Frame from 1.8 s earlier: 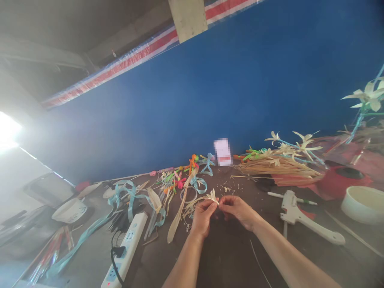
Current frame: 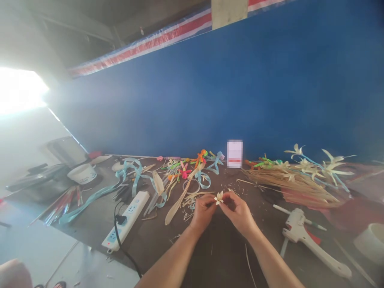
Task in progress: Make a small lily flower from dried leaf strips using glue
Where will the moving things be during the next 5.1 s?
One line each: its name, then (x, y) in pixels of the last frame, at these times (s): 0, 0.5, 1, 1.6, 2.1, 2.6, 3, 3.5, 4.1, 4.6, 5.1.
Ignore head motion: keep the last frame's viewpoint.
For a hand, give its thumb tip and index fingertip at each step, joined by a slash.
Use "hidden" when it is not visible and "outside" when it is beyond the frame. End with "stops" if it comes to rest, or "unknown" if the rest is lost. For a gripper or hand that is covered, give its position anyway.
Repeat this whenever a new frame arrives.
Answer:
right hand: (221, 203)/(221, 201) (219, 203)/(220, 201) (219, 204)/(220, 202) (219, 205)/(220, 202) (220, 203)/(221, 201) (221, 204)/(219, 201) (221, 205)/(217, 204) (221, 208)/(218, 207) (223, 201)/(224, 206) (224, 203)/(227, 207) (230, 199)/(230, 201)

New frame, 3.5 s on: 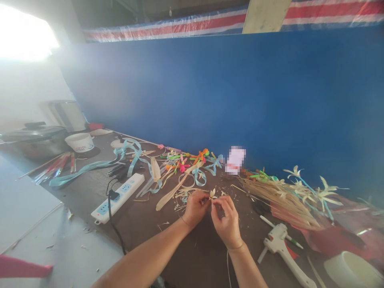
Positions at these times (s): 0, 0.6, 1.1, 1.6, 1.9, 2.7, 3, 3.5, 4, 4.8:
small cream lily flower: (212, 194) (215, 199) (215, 200) (216, 202) (218, 206) (219, 210) (221, 214) (222, 217) (219, 215) (221, 223)
left hand: (209, 200)/(210, 199) (210, 201)/(214, 201) (211, 202)/(214, 201) (212, 203)/(215, 203) (216, 206)/(217, 207) (217, 210)/(219, 210) (219, 215)/(221, 216) (222, 218)/(223, 217) (221, 217)/(220, 216) (221, 229)/(224, 226)
right hand: (216, 206)/(213, 205) (218, 201)/(218, 205) (219, 202)/(220, 207) (226, 200)/(225, 202) (221, 201)/(221, 204) (223, 203)/(220, 200) (222, 206)/(224, 211) (222, 203)/(223, 210) (220, 207)/(221, 214) (220, 215)/(224, 220)

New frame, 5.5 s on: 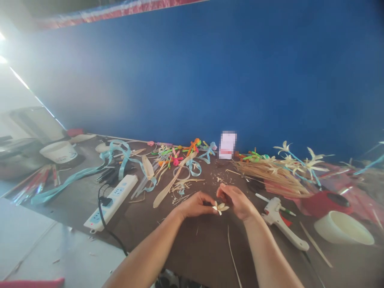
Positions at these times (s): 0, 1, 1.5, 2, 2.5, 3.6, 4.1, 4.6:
small cream lily flower: (220, 208) (217, 202) (213, 189) (214, 191) (216, 199) (216, 194) (220, 174) (223, 168)
left hand: (218, 213)/(220, 212) (216, 204)/(217, 203) (212, 192)/(211, 194) (215, 197)/(216, 195) (217, 204)/(216, 202) (217, 202)/(217, 191) (214, 195)/(215, 190) (223, 201)/(222, 184)
right hand: (221, 186)/(219, 198) (221, 185)/(217, 196) (212, 194)/(208, 191) (213, 197)/(211, 197) (215, 203)/(213, 203) (215, 199)/(213, 199) (225, 183)/(223, 184) (228, 176)/(226, 177)

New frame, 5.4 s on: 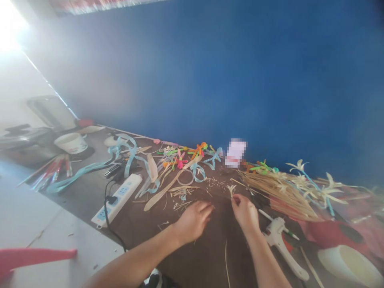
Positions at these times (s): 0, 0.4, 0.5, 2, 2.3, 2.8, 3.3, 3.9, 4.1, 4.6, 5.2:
wide dried leaf: (160, 195) (168, 187) (166, 189) (216, 202) (213, 201) (210, 196) (212, 194) (196, 206) (196, 208) (191, 212) (194, 230)
black-handled scissors: (259, 201) (259, 201) (259, 201) (259, 201) (259, 201) (259, 201) (259, 201) (254, 214) (252, 219) (244, 239) (232, 262)
left hand: (210, 218)/(216, 206) (163, 185)/(167, 183) (160, 186)/(163, 185) (220, 211)/(220, 216) (214, 202)/(214, 211) (207, 192)/(209, 200) (214, 200)/(215, 208) (217, 212)/(220, 213) (218, 212)/(222, 213) (212, 211)/(212, 209) (217, 232)/(217, 230)
right hand: (235, 199)/(233, 198) (229, 206)/(230, 203) (228, 218)/(229, 215) (222, 233)/(222, 241) (216, 231)/(217, 243) (223, 237)/(220, 250) (222, 232)/(223, 238) (258, 209)/(255, 201) (262, 202)/(264, 201) (239, 239)/(234, 246) (220, 266)/(222, 275)

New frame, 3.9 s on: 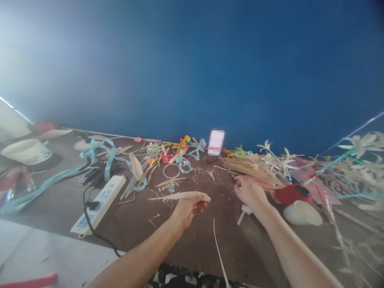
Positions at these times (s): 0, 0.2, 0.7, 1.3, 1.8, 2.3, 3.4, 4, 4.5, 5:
wide dried leaf: (183, 196) (184, 198) (179, 202) (184, 218) (181, 220) (173, 203) (182, 193) (182, 190) (184, 187) (198, 191)
thin dried leaf strip: (219, 253) (219, 253) (219, 253) (219, 253) (219, 253) (219, 253) (219, 253) (219, 253) (208, 210) (219, 199)
black-handled scissors: (232, 192) (230, 197) (225, 211) (215, 231) (216, 235) (235, 226) (242, 232) stops
left hand: (203, 196)/(206, 197) (203, 196)/(207, 196) (197, 195)/(198, 194) (203, 213)/(204, 211) (202, 216)/(203, 215) (196, 209)/(198, 206) (193, 206)/(193, 205) (191, 202)/(190, 202) (192, 200)/(192, 199) (201, 206)/(204, 201)
right hand: (237, 187)/(234, 182) (240, 182)/(242, 181) (222, 213)/(219, 221) (208, 240)/(210, 248) (211, 244)/(213, 259) (231, 233)/(240, 237) (214, 229)/(211, 231) (223, 194)/(220, 192) (207, 219)/(207, 224) (210, 209)/(210, 213)

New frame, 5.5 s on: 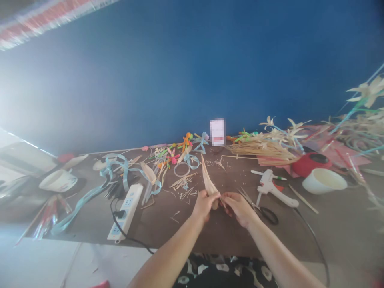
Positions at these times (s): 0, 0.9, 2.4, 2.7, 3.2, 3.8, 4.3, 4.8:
wide dried leaf: (208, 180) (197, 173) stops
thin dried leaf strip: (219, 197) (215, 180) (210, 176) (214, 181) (207, 203) (207, 186) (212, 203) (207, 189)
thin wooden stick: hidden hidden (198, 186) (198, 188) (197, 190) (224, 163) (200, 193) (214, 172)
left hand: (221, 193)/(220, 197) (225, 195)/(225, 198) (210, 194)/(212, 195) (210, 198)/(211, 197) (212, 200)/(210, 205) (208, 200)/(208, 205) (214, 204)/(212, 205) (208, 203)/(206, 201)
right hand: (223, 199)/(223, 204) (230, 201)/(231, 206) (214, 196)/(209, 189) (213, 197)/(208, 193) (219, 197)/(208, 192) (233, 176)/(227, 171) (218, 201)/(210, 199) (228, 184)/(222, 181)

